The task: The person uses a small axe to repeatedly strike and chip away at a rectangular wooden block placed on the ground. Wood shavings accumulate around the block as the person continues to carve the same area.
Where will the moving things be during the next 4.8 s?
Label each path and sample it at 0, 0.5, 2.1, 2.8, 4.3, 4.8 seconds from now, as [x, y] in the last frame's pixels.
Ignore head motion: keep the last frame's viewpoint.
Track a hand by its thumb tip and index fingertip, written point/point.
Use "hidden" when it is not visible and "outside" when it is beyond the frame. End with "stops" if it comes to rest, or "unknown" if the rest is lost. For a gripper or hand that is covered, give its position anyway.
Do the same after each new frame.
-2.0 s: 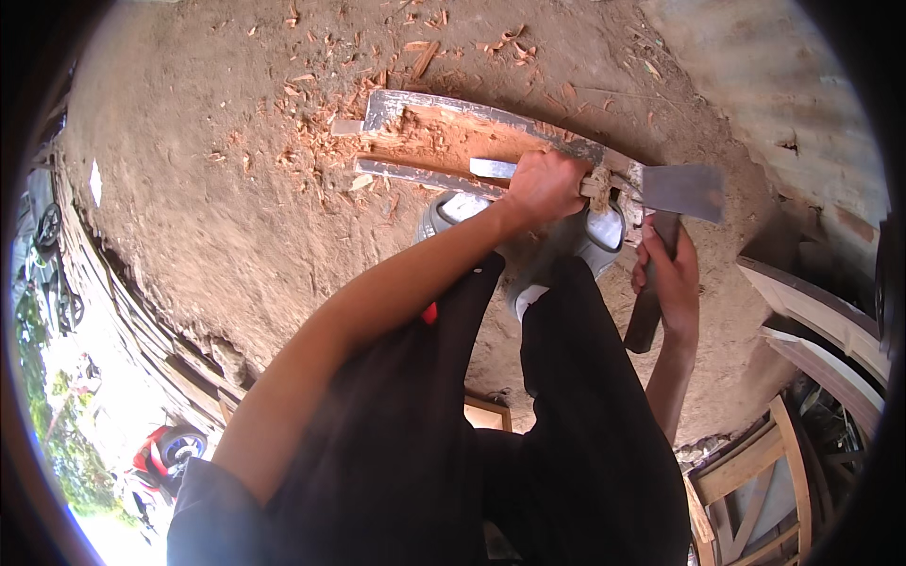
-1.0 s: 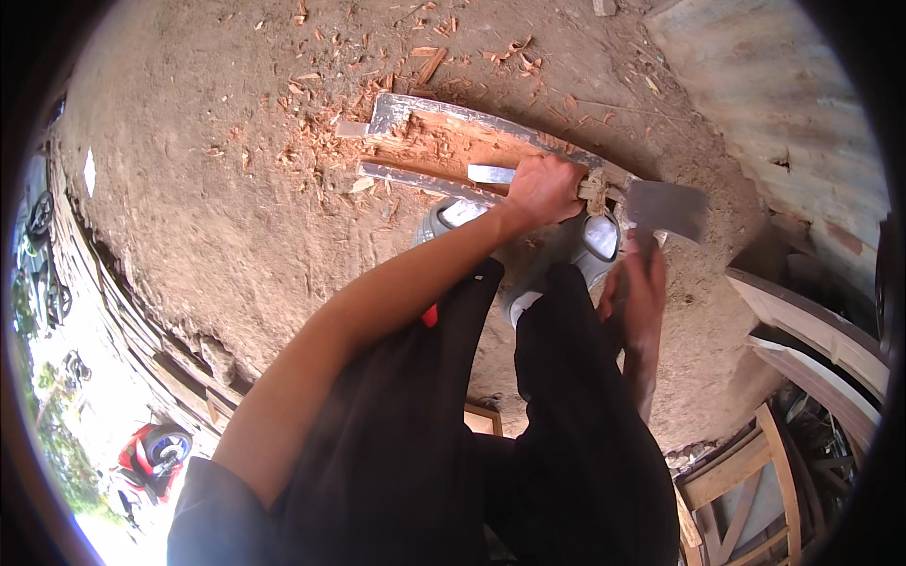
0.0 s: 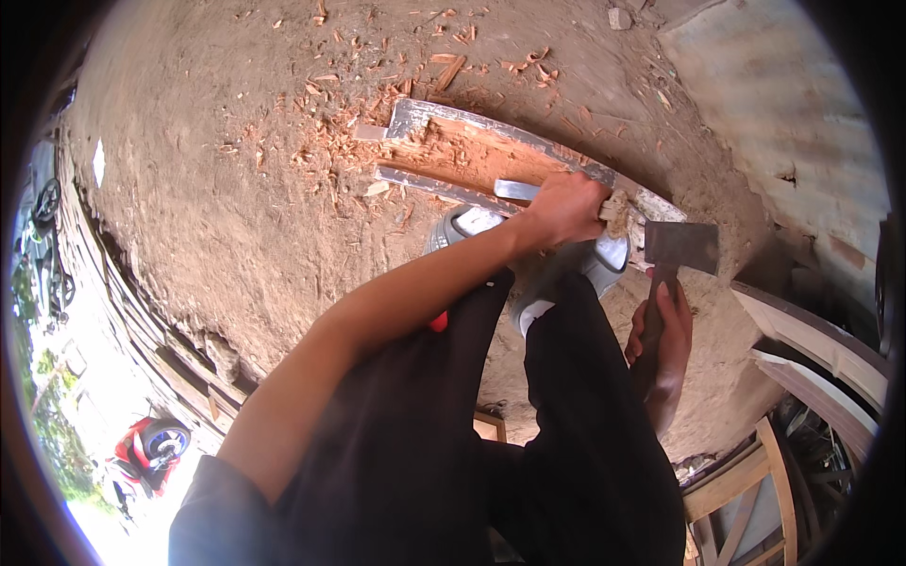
small axe with dark handle: [665, 276] [676, 279] [644, 279] [647, 261] [656, 268] [665, 274]
chisel with frayed wooden handle: [565, 201] [556, 204] [549, 197] [545, 195] [559, 200] [564, 204]
left hand: [592, 220]/[594, 205] [579, 225]/[592, 211] [580, 218]/[581, 202] [575, 211]/[574, 195] [590, 220]/[593, 204] [586, 230]/[590, 215]
right hand: [667, 282]/[651, 272] [675, 286]/[660, 273] [627, 283]/[633, 264] [631, 265]/[640, 250] [644, 273]/[642, 263] [653, 280]/[650, 269]

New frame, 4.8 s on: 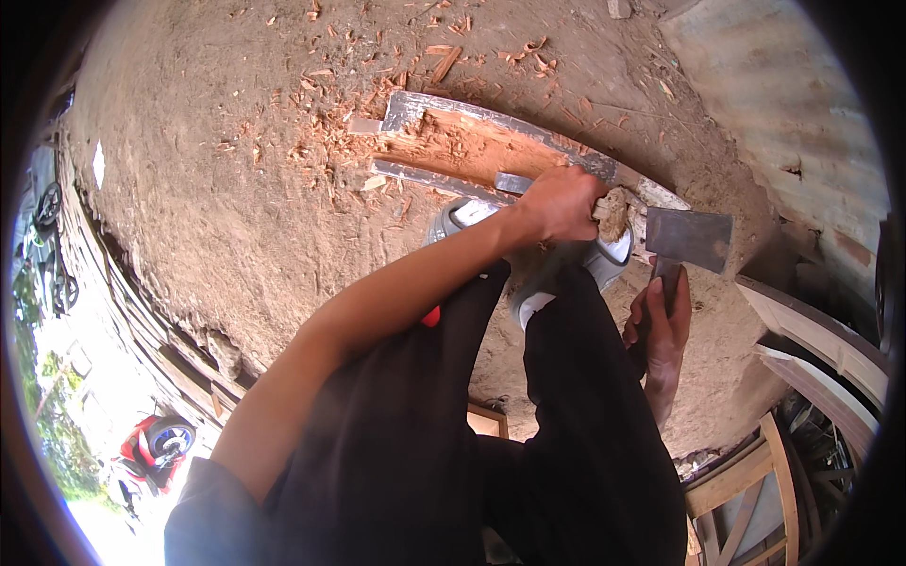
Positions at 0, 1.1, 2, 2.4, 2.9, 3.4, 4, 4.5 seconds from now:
small axe with dark handle: [668, 269] [627, 267] [644, 276] [677, 278] [666, 289] [655, 273] [662, 286] [685, 280]
chisel with frayed wooden handle: [565, 197] [533, 193] [524, 141] [568, 213] [566, 208] [558, 207] [559, 212] [568, 220]
left hand: [587, 224]/[592, 208] [565, 223]/[567, 208] [588, 148]/[565, 141] [594, 241]/[592, 226] [595, 231]/[595, 217] [588, 230]/[590, 221] [576, 237]/[579, 225] [590, 246]/[589, 233]
right hand: [656, 275]/[653, 264] [620, 280]/[628, 261] [635, 286]/[632, 273] [672, 288]/[664, 274] [647, 293]/[649, 273] [649, 281]/[649, 264] [647, 293]/[649, 271] [688, 284]/[674, 274]

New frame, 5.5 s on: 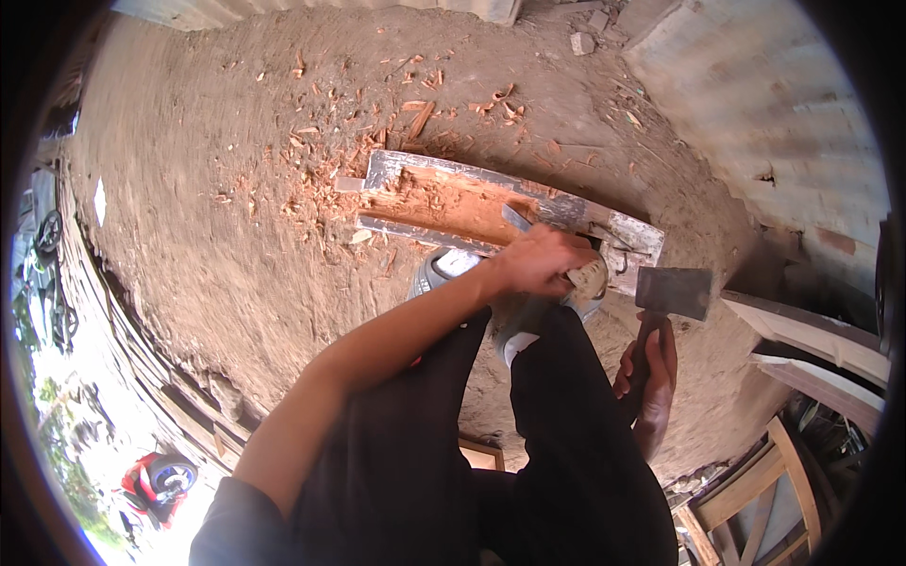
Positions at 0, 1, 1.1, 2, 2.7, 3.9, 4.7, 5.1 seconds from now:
small axe with dark handle: [654, 318] [644, 322] [642, 323] [636, 320] [634, 321] [625, 320] stops
chisel with frayed wooden handle: [546, 246] [492, 206] [458, 201] [384, 183] [426, 204] [326, 215] [703, 247] [670, 411]
left hand: [565, 282]/[583, 263] [506, 183]/[493, 197] [463, 171]/[449, 189] [370, 158]/[369, 178] [434, 195]/[425, 201] [325, 199]/[326, 209] [698, 336]/[681, 200] [712, 505]/[769, 405]
right hand: [660, 326]/[643, 314] [650, 331]/[631, 321] [648, 332]/[630, 322] [642, 328]/[622, 319] [642, 329]/[623, 321] [635, 329]/[614, 322] [630, 340]/[621, 325] [630, 341]/[627, 324]

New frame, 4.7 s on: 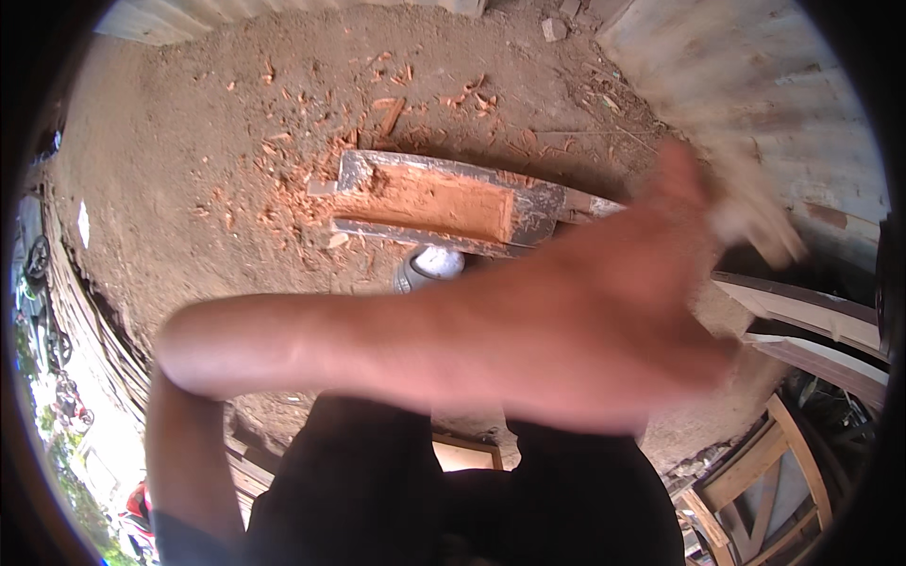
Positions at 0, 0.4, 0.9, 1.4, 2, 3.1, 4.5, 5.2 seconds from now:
small axe with dark handle: [608, 307] [608, 308] [614, 301] [638, 300] [641, 318] [612, 317] [590, 337] [578, 306]
chisel with frayed wooden handle: [679, 219] [659, 398] [665, 337] [513, 209] [514, 228] [519, 215] [513, 221] [514, 213]
left hand: [683, 316]/[652, 172] [713, 495]/[767, 383] [673, 377]/[709, 321] [548, 228]/[551, 197] [554, 248]/[562, 216] [539, 254]/[560, 230] [531, 255]/[541, 235] [531, 240]/[550, 213]
right hand: [615, 324]/[604, 310] [614, 325]/[610, 308] [622, 325]/[626, 304] [614, 315]/[626, 283] [607, 320]/[621, 306] [587, 309]/[596, 302] [568, 304]/[578, 295] [565, 306]/[575, 294]

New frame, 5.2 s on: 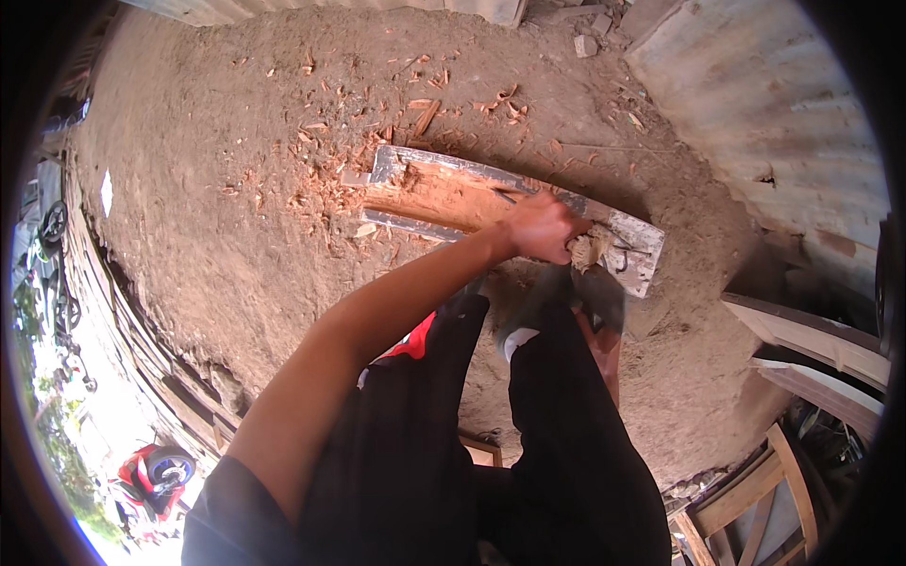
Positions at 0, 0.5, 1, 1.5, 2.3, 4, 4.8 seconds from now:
small axe with dark handle: [596, 317] [604, 337] [628, 348] [610, 316] [649, 340] [592, 337] [602, 346]
chisel with frayed wooden handle: [545, 222] [548, 226] [545, 220] [539, 221] [546, 215] [442, 175] [524, 221]
left hand: [558, 249]/[579, 226] [561, 267]/[575, 248] [564, 255]/[573, 236] [558, 254]/[576, 233] [562, 246]/[572, 231] [449, 164]/[455, 164] [541, 253]/[548, 223]
right hand: [584, 316]/[595, 306] [574, 310]/[585, 299] [585, 314]/[595, 303] [588, 313]/[595, 303] [602, 320]/[608, 311] [559, 342]/[572, 324] [570, 346]/[580, 334]

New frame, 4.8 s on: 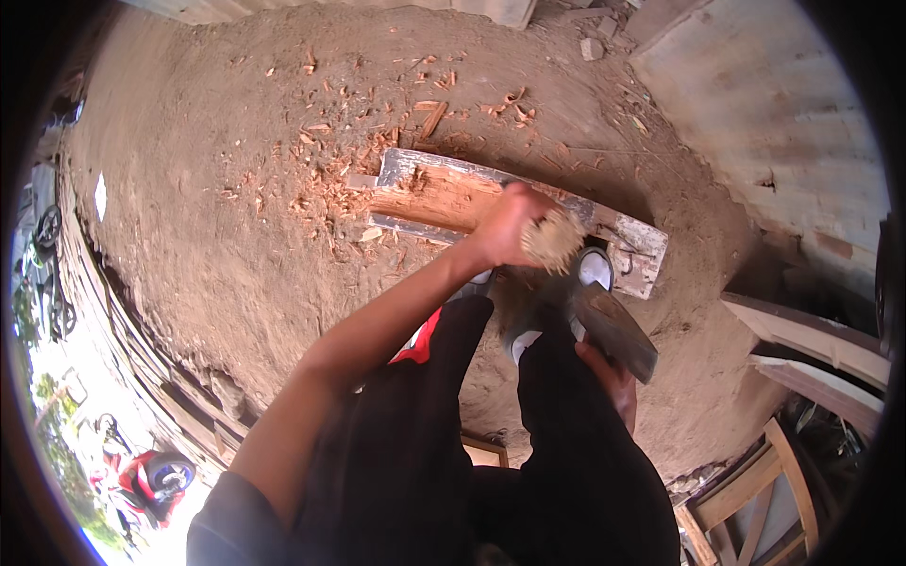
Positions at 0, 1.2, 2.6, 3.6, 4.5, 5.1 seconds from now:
small axe with dark handle: [609, 342] [599, 329] [628, 350] [636, 354] [590, 344] [487, 291]
chisel with frayed wooden handle: [528, 219] [545, 230] [541, 221] [542, 219] [449, 171] [459, 168]
left hand: [546, 251]/[553, 220] [556, 279]/[572, 258] [567, 265]/[568, 239] [565, 264]/[569, 237] [448, 148]/[457, 168] [445, 144]/[443, 160]
right hand: [578, 343]/[587, 330] [586, 336]/[595, 325] [584, 337]/[594, 327] [592, 335]/[603, 324] [564, 343]/[564, 322] [514, 341]/[517, 288]

